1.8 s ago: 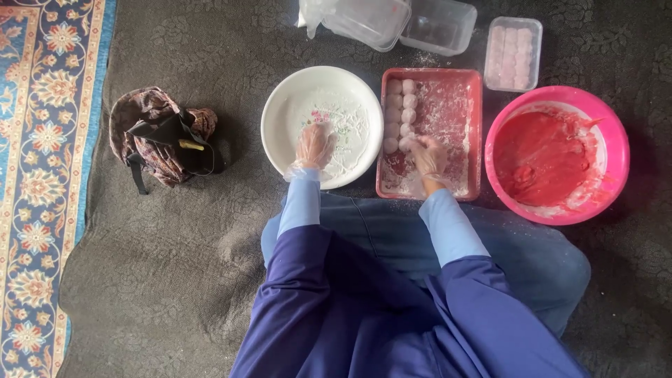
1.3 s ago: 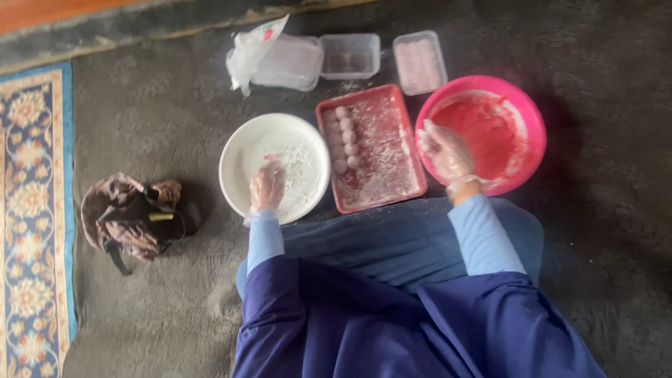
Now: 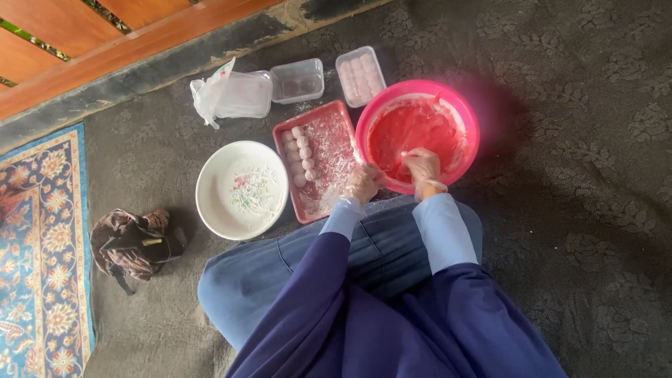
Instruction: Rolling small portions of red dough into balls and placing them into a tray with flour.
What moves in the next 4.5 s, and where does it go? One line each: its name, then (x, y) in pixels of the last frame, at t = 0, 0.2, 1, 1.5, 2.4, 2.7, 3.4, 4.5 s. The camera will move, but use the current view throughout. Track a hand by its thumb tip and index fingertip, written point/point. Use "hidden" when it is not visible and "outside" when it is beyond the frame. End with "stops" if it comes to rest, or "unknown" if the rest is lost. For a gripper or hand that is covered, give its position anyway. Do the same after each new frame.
small piece of red dough: (410, 161) (410, 163) (422, 147) (375, 178) (331, 207) (331, 210) (340, 209) (332, 201)
left hand: (387, 183)/(384, 176) (387, 183)/(384, 178) (382, 181)/(378, 175) (373, 181)/(370, 173) (337, 205)/(335, 194) (345, 210)/(340, 201) (349, 207)/(343, 204) (328, 202)/(330, 193)
right hand: (402, 164)/(401, 156) (407, 158)/(412, 151) (436, 146)/(432, 136) (371, 193)/(380, 165) (332, 222)/(325, 204) (342, 213)/(333, 214) (348, 209)/(349, 207) (381, 168)/(391, 156)

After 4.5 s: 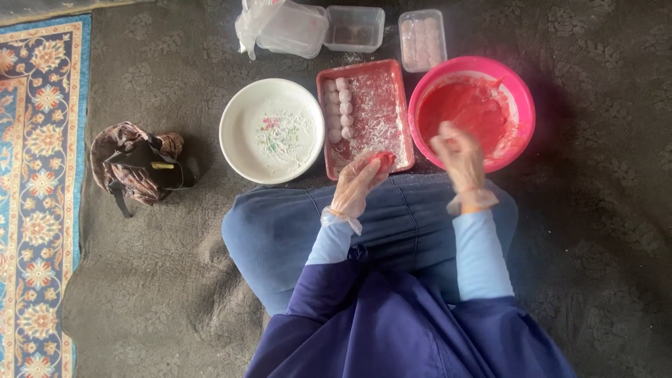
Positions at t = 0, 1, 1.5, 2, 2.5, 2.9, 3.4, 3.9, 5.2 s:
small piece of red dough: (383, 160) (381, 165) (386, 162) (367, 160) (374, 166) (377, 171) (389, 169) (391, 165) (382, 168)
left hand: (381, 160)/(380, 152) (377, 161)/(372, 164) (375, 161)/(372, 161) (358, 160)/(373, 150) (379, 168)/(379, 159) (378, 166)/(376, 164) (376, 169)/(375, 167) (376, 163)/(373, 158) (382, 166)/(379, 160)
right hand: (433, 136)/(443, 127) (392, 161)/(394, 151) (400, 155)/(404, 144) (379, 177)/(374, 152) (371, 179)/(366, 156) (390, 172)/(385, 163) (407, 166)/(409, 158) (412, 158)/(416, 148) (389, 169)/(390, 161)

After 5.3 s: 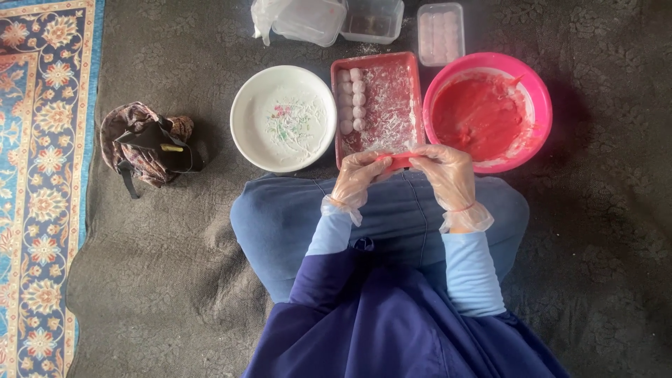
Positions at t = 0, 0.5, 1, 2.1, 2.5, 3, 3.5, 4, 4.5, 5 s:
small piece of red dough: (399, 160) (409, 160) (402, 149) (413, 162) (416, 159) (411, 148) (402, 156) (405, 160) (409, 151) (384, 145)
left hand: (396, 158)/(393, 153) (391, 159)/(389, 153) (395, 146)/(398, 139) (406, 158)/(406, 156) (397, 156)/(399, 153) (402, 153)/(399, 141) (398, 153)/(400, 143) (404, 154)/(400, 152) (390, 154)/(390, 146) (390, 151)/(388, 137)
right hand: (412, 161)/(414, 152) (427, 156)/(432, 147) (415, 163)/(409, 140) (427, 162)/(431, 150) (438, 159)/(443, 146) (424, 157)/(423, 141) (398, 166)/(413, 135) (417, 159)/(419, 150) (431, 147)/(435, 136) (402, 168)/(394, 141)

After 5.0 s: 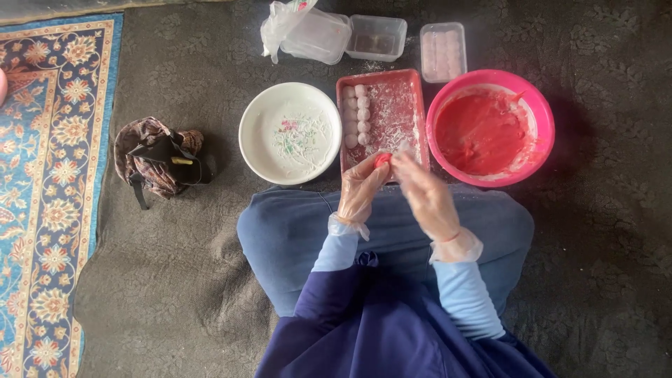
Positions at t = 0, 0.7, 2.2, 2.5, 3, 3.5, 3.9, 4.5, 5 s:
small piece of red dough: (383, 160) (390, 173) (383, 162) (379, 166) (384, 174) (397, 174) (401, 173) (382, 168) (383, 178)
left hand: (389, 166)/(386, 152) (398, 171)/(394, 168) (381, 165)/(382, 157) (379, 167)/(378, 158) (387, 173)/(386, 170) (387, 175)/(386, 171) (380, 174)/(380, 170) (384, 170)/(383, 161) (391, 182)/(388, 177)
right hand: (401, 182)/(392, 156) (402, 179)/(401, 170) (395, 178)/(393, 148) (386, 181)/(398, 150) (386, 181)/(380, 171) (412, 177)/(411, 163) (423, 173)/(427, 159) (396, 184)/(396, 154) (382, 190)/(381, 177)

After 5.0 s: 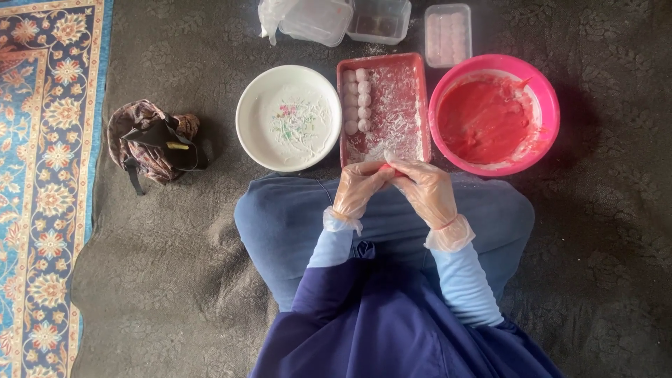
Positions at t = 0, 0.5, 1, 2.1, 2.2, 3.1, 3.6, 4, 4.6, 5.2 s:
small piece of red dough: (387, 168) (402, 166) (404, 163) (390, 167) (392, 169) (403, 160) (389, 165) (388, 166) (402, 164) (380, 152)
left hand: (395, 172)/(392, 167) (390, 162)/(388, 162) (382, 160)/(381, 158) (395, 169)/(392, 164) (395, 169)/(391, 165) (390, 167)/(390, 157) (386, 162)/(387, 153) (390, 168)/(385, 161) (382, 163)/(381, 159) (390, 159)/(384, 141)
right hand: (386, 180)/(385, 167) (418, 167)/(419, 157) (431, 163)/(435, 150) (394, 177)/(392, 167) (398, 177)/(399, 168) (416, 164)/(417, 149) (392, 177)/(404, 142) (392, 175)/(390, 165) (428, 165)/(428, 152) (389, 180)/(383, 145)

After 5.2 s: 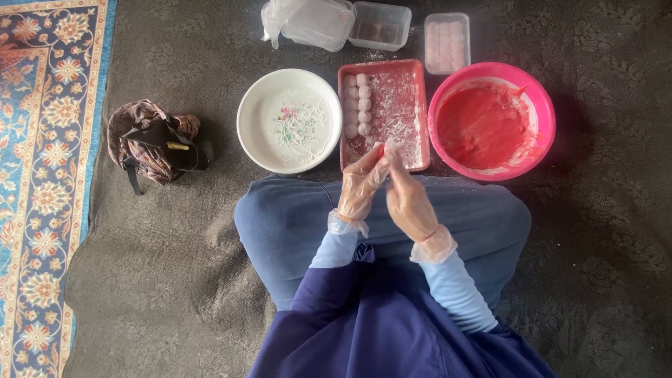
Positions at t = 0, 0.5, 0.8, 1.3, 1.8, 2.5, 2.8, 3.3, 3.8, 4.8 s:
small piece of red dough: (381, 152) (384, 167) (391, 167) (401, 166) (394, 154) (386, 167) (394, 167) (400, 165) (379, 160) hidden
left hand: (392, 160)/(385, 142) (393, 169)/(389, 162) (390, 165)/(386, 162) (382, 164)/(379, 162) (381, 155)/(380, 149) (387, 166)/(385, 159) (388, 161)/(386, 162) (380, 162)/(378, 163) (363, 152)/(383, 152) (333, 152)/(364, 138)
right hand: (390, 180)/(385, 145) (381, 174)/(378, 164) (403, 169)/(403, 161) (424, 166)/(425, 156) (404, 161)/(402, 143) (377, 174)/(376, 161) (403, 168)/(404, 159) (426, 163)/(426, 154) (393, 179)/(381, 145) (350, 211)/(354, 173)

